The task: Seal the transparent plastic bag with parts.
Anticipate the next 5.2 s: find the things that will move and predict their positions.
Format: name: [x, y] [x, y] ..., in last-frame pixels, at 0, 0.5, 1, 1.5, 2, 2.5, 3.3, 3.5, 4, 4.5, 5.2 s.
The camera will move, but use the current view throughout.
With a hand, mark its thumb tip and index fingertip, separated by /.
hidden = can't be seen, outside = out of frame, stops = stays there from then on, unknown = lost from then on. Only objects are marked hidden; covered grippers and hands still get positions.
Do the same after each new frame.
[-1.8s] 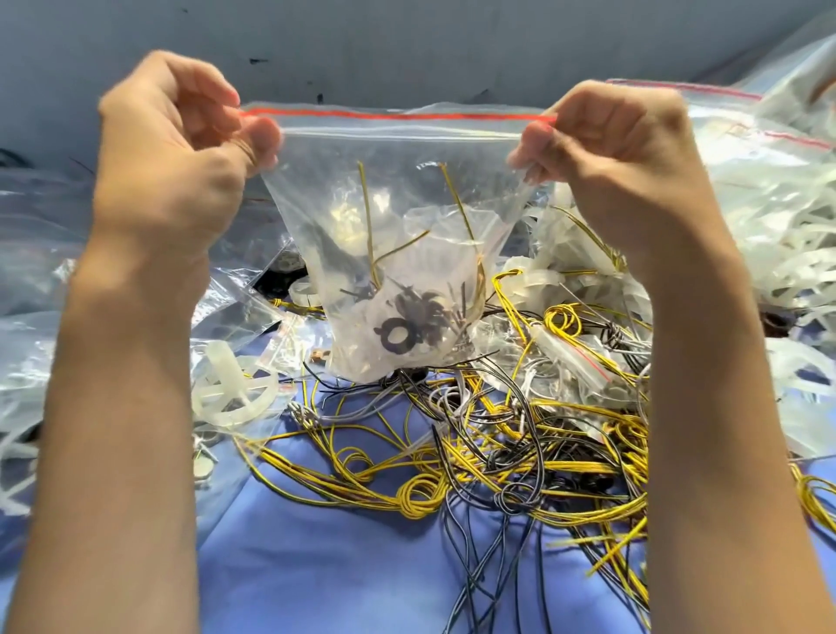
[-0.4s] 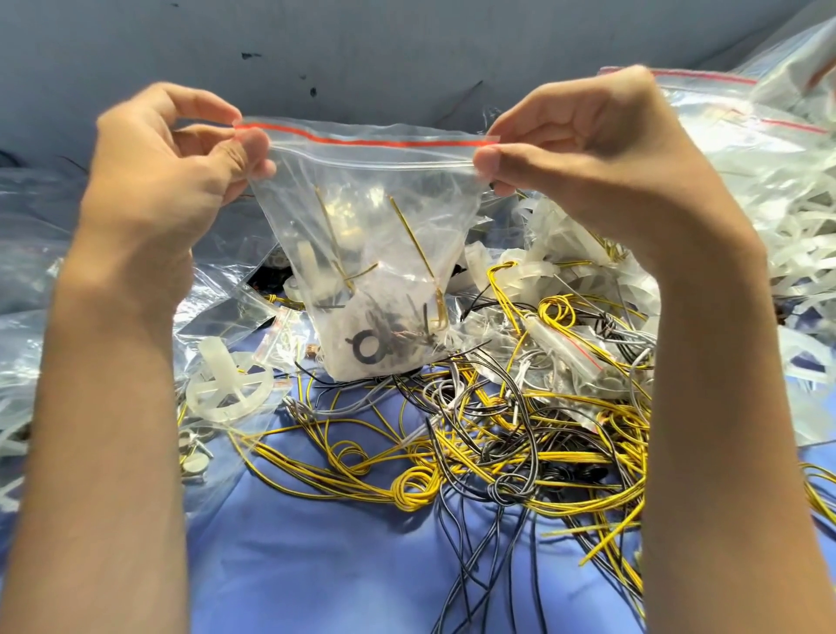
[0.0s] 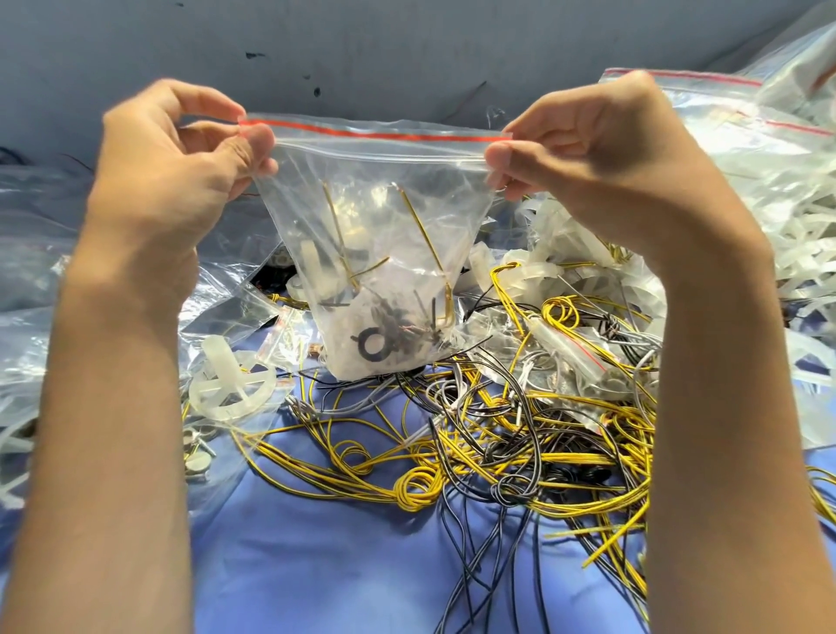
clear zip bag filled with small parts: [379, 246] [382, 238] [381, 243] [376, 251] [383, 251] [384, 256] [386, 258] [389, 261] [390, 268] [400, 274] [407, 274]
left hand: [274, 117]/[239, 98] [256, 117]/[209, 103] [311, 149]/[280, 114] [315, 152]/[289, 115] [324, 136]/[283, 106] [355, 171]/[322, 127] [359, 175]/[330, 130] [368, 182]/[338, 136] [379, 189]/[348, 140] [397, 191]/[372, 151] [402, 181]/[381, 153]
right hand: [485, 151]/[484, 158] [508, 119]/[500, 135] [491, 138]/[484, 142] [470, 167]/[466, 170] [465, 168]/[459, 176] [445, 174]/[445, 178] [429, 184]/[419, 179] [428, 190]/[423, 200] [414, 196]/[410, 204] [414, 190]/[401, 203] [396, 185]/[399, 205]

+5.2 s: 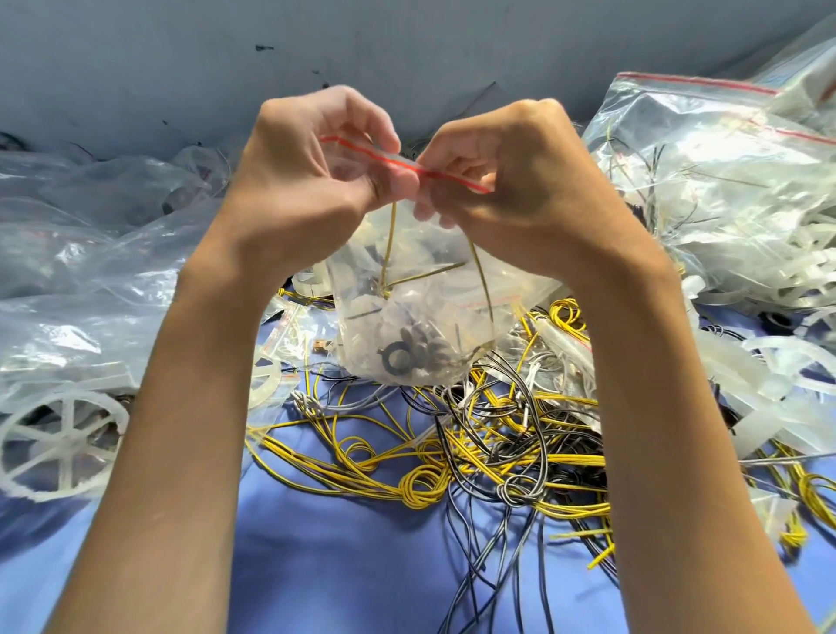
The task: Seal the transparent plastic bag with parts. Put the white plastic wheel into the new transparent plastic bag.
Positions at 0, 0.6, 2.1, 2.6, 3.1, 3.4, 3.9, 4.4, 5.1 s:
clear zip bag filled with small parts: [421, 271] [416, 266] [413, 259] [404, 230] [598, 80] [549, 163] [555, 183] [553, 182] [564, 177]
clear zip bag with red strip: hidden hidden hidden hidden [414, 153] [414, 153] [379, 180] [431, 203] [468, 416]
left hand: [419, 177]/[401, 148] [394, 162]/[378, 124] [409, 210]/[381, 222] [410, 136]/[353, 135] [396, 58]/[391, 46] [452, 185]/[446, 185] [393, 243]/[395, 233] [343, 239]/[368, 243] [426, 493]/[442, 488]
right hand: [413, 181]/[415, 201] [397, 173]/[412, 189] [458, 131]/[466, 142] [414, 238]/[432, 237] [612, 95]/[645, 93] [548, 198]/[530, 163] [500, 223]/[527, 186] [507, 207]/[522, 160] [455, 297]/[456, 267]

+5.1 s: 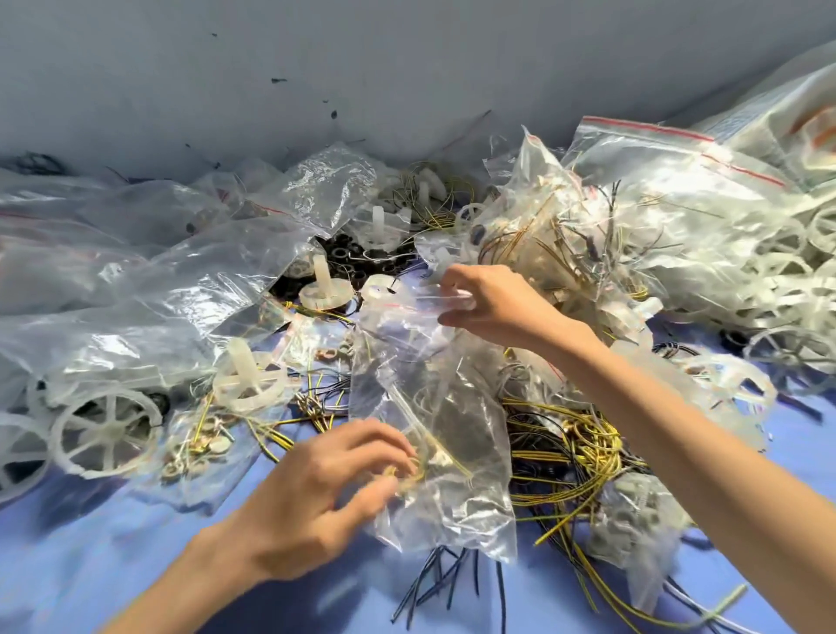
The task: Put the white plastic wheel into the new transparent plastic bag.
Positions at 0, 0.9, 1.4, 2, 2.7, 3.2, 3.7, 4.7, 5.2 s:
clear zip bag with red strip: [431, 418] [365, 415] [376, 437] [371, 448] [375, 442] [371, 449] [380, 460] [382, 463] [369, 459]
white plastic spoked wheel: [380, 289] [380, 289] [380, 289] [380, 289] [386, 295] [380, 336] [412, 369] [382, 361] [375, 383]
left hand: [401, 479]/[416, 477] [384, 404]/[360, 375] [369, 415]/[354, 420] [379, 417]/[384, 393] [375, 418]/[376, 395] [379, 411]/[384, 392] [388, 417]/[380, 403] [366, 405]/[361, 400] [344, 396]/[337, 387]
right hand: [437, 317]/[440, 290] [361, 333]/[405, 354] [407, 391]/[401, 341] [392, 411]/[386, 316] [415, 290]/[413, 284] [399, 335]/[419, 333] [416, 356]/[426, 358] [395, 351]/[378, 321] [352, 398]/[370, 373]

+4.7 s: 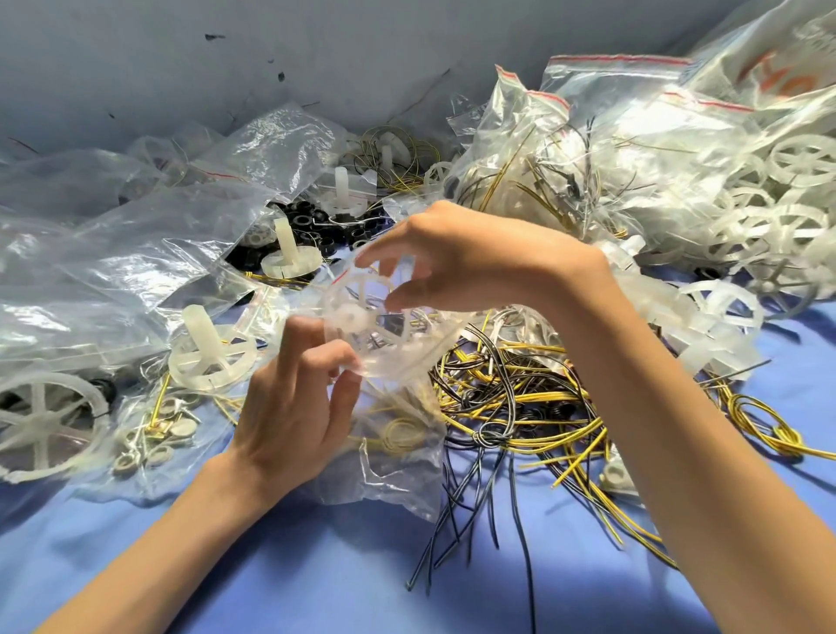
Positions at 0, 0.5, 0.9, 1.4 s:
clear zip bag with red strip: [385, 399] [376, 388] [361, 415] [371, 288]
white plastic spoked wheel: [366, 309] [362, 324] [357, 347] [355, 310]
left hand: [354, 351]/[347, 348] [327, 341]/[318, 334] [311, 330]/[291, 275] [287, 309]/[312, 305]
right hand: [380, 294]/[356, 266] [340, 333]/[353, 321] [347, 338]/[332, 319] [376, 155]/[412, 218]

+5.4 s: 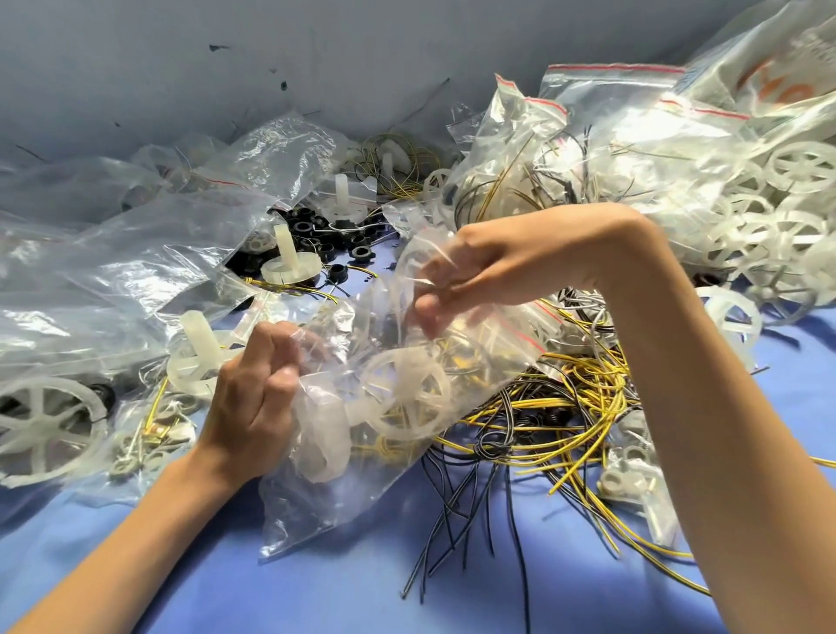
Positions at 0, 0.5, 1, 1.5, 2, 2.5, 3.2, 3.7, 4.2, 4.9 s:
clear zip bag with red strip: [392, 386] [383, 327] [383, 328] [386, 339] [386, 343] [386, 345] [388, 343] [386, 344] hidden hidden
white plastic spoked wheel: [406, 391] [393, 362] [396, 367] [390, 383] [388, 385] [388, 386] [389, 386] [387, 387] hidden hidden
knotted yellow wire: [525, 285] [525, 285] [525, 285] [525, 285] [525, 285] [523, 277] [544, 183] [557, 153] hidden hidden
left hand: [292, 361]/[309, 354] [287, 344]/[300, 350] [288, 342]/[304, 353] [311, 369]/[304, 354] stops
right hand: [411, 323]/[421, 352] [402, 228]/[348, 191] [381, 187]/[366, 214] [510, 277]/[489, 255] [527, 319]/[495, 279] [535, 285]/[506, 259] [534, 145]/[551, 191] [555, 84]/[567, 100] unknown

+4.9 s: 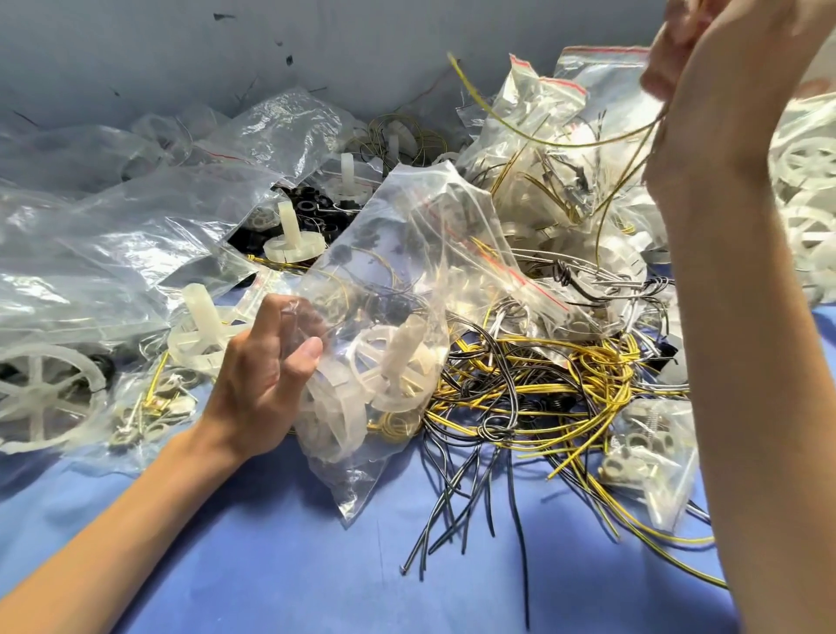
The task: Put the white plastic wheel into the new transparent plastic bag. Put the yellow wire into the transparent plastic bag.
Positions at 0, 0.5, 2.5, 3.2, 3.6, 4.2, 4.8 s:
clear zip bag with red strip: hidden hidden [389, 344] [390, 357] [392, 354] [339, 374] [365, 382]
white plastic spoked wheel: hidden hidden [336, 418] [335, 421] [336, 422] [243, 414] hidden
white plastic spoked wheel: hidden hidden [399, 379] [401, 384] [400, 384] [323, 399] [348, 400]
knotted yellow wire: hidden hidden [340, 294] [343, 339] [354, 341] [317, 350] hidden
knotted black wire: [564, 273] [564, 273] [564, 273] [564, 273] [564, 273] [606, 298] [559, 202]

